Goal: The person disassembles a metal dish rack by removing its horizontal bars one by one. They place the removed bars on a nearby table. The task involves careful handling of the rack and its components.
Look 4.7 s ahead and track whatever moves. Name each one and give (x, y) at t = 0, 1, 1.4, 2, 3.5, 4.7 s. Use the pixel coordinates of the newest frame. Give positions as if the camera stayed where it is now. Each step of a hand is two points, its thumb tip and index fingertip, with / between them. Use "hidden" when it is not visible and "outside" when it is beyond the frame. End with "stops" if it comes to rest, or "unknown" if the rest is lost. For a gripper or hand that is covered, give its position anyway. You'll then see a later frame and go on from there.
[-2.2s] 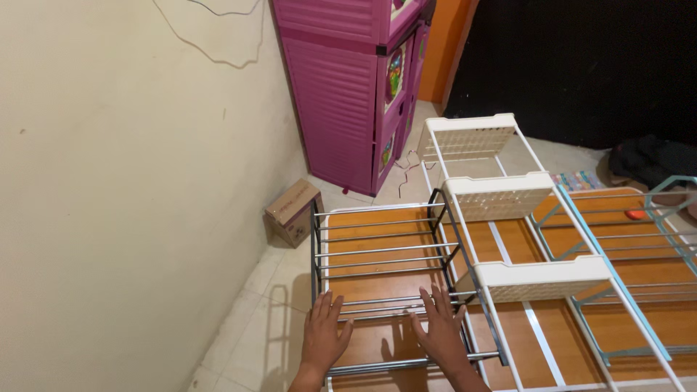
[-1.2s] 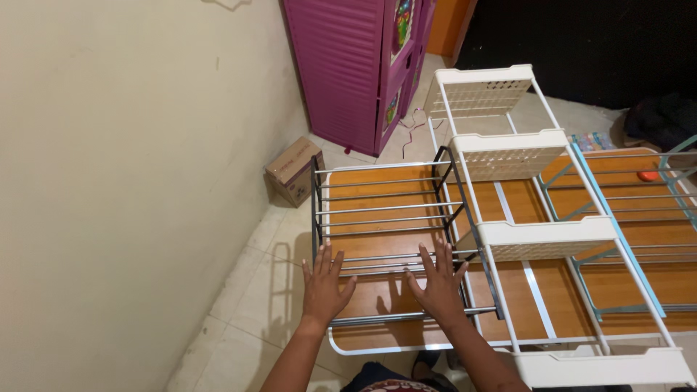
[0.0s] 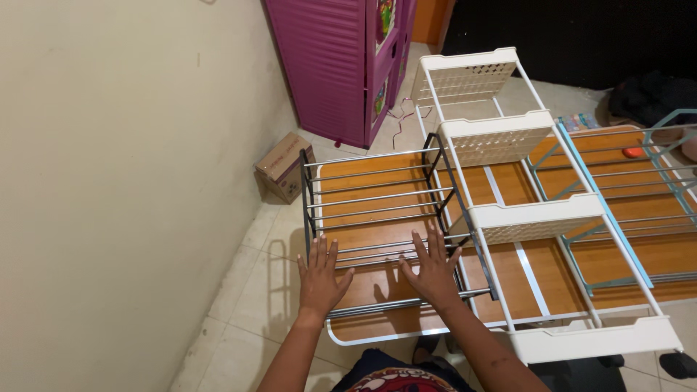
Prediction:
black metal rack with chrome bars: (383, 223) (383, 223) (380, 235) (380, 231) (356, 217) (380, 176)
chrome metal bar: (409, 304) (409, 304) (412, 316) (404, 312) (397, 293) hidden
left hand: (352, 270)/(334, 240) (338, 312)/(330, 290) (333, 337)/(329, 314) (320, 328)/(313, 312) (326, 308)/(322, 278) (373, 276)/(384, 254)
right hand: (401, 262)/(415, 232) (393, 315)/(396, 306) (399, 323)/(398, 314) (393, 318)/(396, 313) (404, 291)/(406, 293) (450, 261)/(434, 269)

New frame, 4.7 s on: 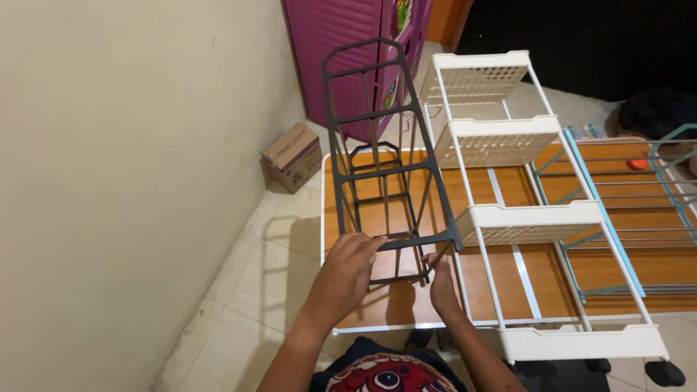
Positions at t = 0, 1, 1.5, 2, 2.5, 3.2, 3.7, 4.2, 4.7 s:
black metal rack with chrome bars: (383, 169) (403, 173) (395, 174) (370, 200) (377, 210) (359, 219) (357, 215) stops
left hand: (370, 262)/(382, 240) (394, 258)/(400, 232) (380, 273)/(378, 250) (390, 276)/(384, 270) (391, 290)/(381, 291) (385, 292)/(380, 292) (398, 294)/(392, 293) (399, 289)/(388, 300) (410, 292)/(398, 295)
right hand: (446, 257)/(430, 264) (450, 225)/(460, 199) (455, 221)/(460, 246) (487, 242)/(472, 258) (490, 264)/(466, 266) (441, 265)/(454, 248) (439, 263)/(435, 261) stops

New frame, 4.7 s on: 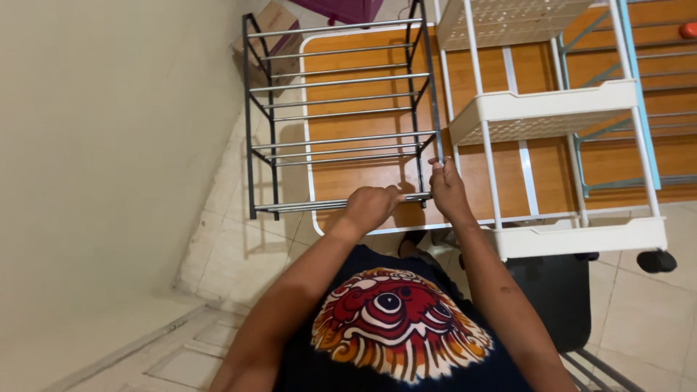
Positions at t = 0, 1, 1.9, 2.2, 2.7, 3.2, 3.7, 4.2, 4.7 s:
left hand: (403, 197)/(391, 200) (406, 198)/(396, 202) (426, 204)/(424, 198) (434, 202)/(429, 197) (433, 201)/(428, 199) (430, 205)/(432, 195) (428, 203)/(420, 203) (428, 201)/(429, 192) (409, 198)/(403, 188)
right hand: (436, 165)/(430, 164) (436, 165)/(427, 163) (435, 166)/(426, 165) (437, 166)/(425, 166) (435, 165)/(422, 171) (438, 168)/(429, 176) (433, 168)/(430, 178) (442, 163)/(425, 175) (421, 197)/(422, 186)

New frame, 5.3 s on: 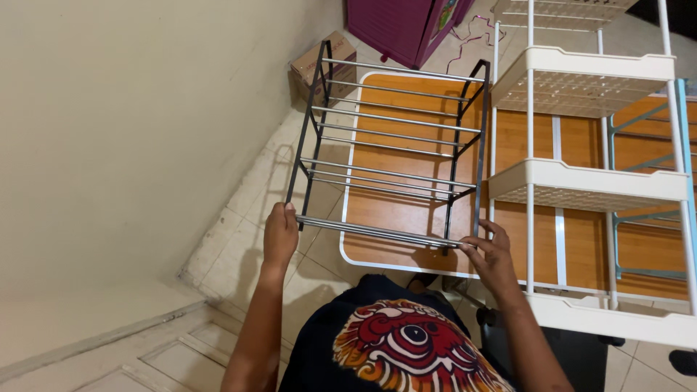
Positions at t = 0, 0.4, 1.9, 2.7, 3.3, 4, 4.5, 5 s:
black metal rack with chrome bars: (390, 152) (391, 152) (405, 151) stops
chrome metal bar: (383, 232) (386, 234) (406, 239) (409, 238) (411, 235) (410, 232) (413, 233) (415, 242)
left hand: (290, 203)/(290, 212) (291, 204)/(296, 215) (307, 209)/(311, 219) (310, 209)/(314, 220) (310, 208)/(315, 219) (312, 208)/(316, 220) (310, 209)/(314, 218) (327, 217)/(327, 211)
right hand: (460, 248)/(461, 242) (464, 251)/(464, 244) (398, 238)/(400, 238) (400, 238)/(405, 237) (403, 235)/(406, 232) (406, 234)/(408, 232) (412, 240)/(411, 229) (430, 254)/(426, 242)

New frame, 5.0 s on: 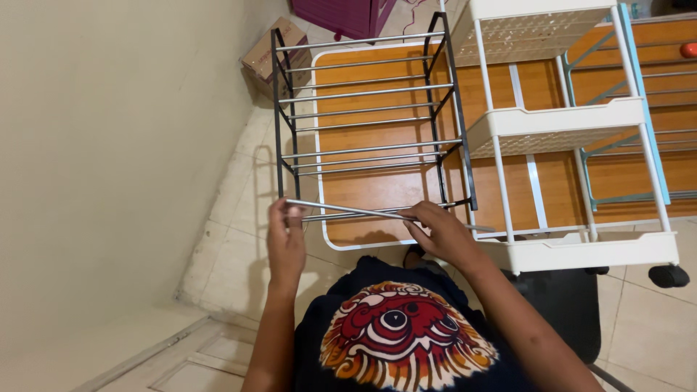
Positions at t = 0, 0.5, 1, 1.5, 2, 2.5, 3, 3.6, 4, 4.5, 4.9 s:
chrome metal bar: (390, 216) (393, 189) (464, 191) (487, 197) (475, 207) (461, 207) (447, 204) (453, 188) (453, 179) stops
left hand: (297, 208)/(297, 202) (402, 190)/(407, 198) (484, 199)/(477, 199) (505, 262)/(496, 260) (486, 251)/(480, 249) (469, 247)/(461, 243) (456, 245)/(449, 243) (460, 233)/(453, 228) (459, 233)/(455, 222) (460, 243)/(455, 229) (442, 269)/(443, 257)
right hand: (407, 224)/(401, 213) (445, 250)/(439, 222) (494, 286)/(489, 265) (492, 295)/(487, 273) (477, 305)/(470, 290) (468, 289)/(463, 278) (456, 264)/(451, 258) (455, 261)/(447, 254) (451, 253)/(442, 249) (444, 261)/(436, 256) (444, 272)/(433, 264)

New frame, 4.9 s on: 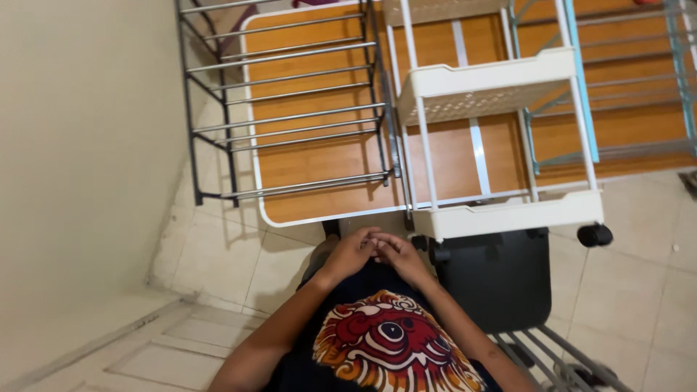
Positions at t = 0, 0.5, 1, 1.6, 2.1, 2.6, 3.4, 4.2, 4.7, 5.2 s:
black metal rack with chrome bars: (289, 93) (289, 93) (298, 85) stops
left hand: (374, 241)/(378, 229) (268, 202)/(270, 190) (191, 127)/(193, 127) (194, 130)/(200, 132) (197, 126)/(206, 130) (198, 128)/(208, 138) (201, 127)/(212, 138) (200, 127)/(213, 137) (196, 127)/(214, 138) (196, 130)/(194, 119)
right hand: (381, 244)/(372, 237) (311, 197)/(308, 186) (229, 139)/(225, 119) (224, 131)/(238, 130) (213, 134)/(217, 125) (211, 130)/(230, 136) (201, 132)/(213, 130) (194, 135)/(204, 134) (194, 137)/(207, 134) (198, 139)/(200, 130)

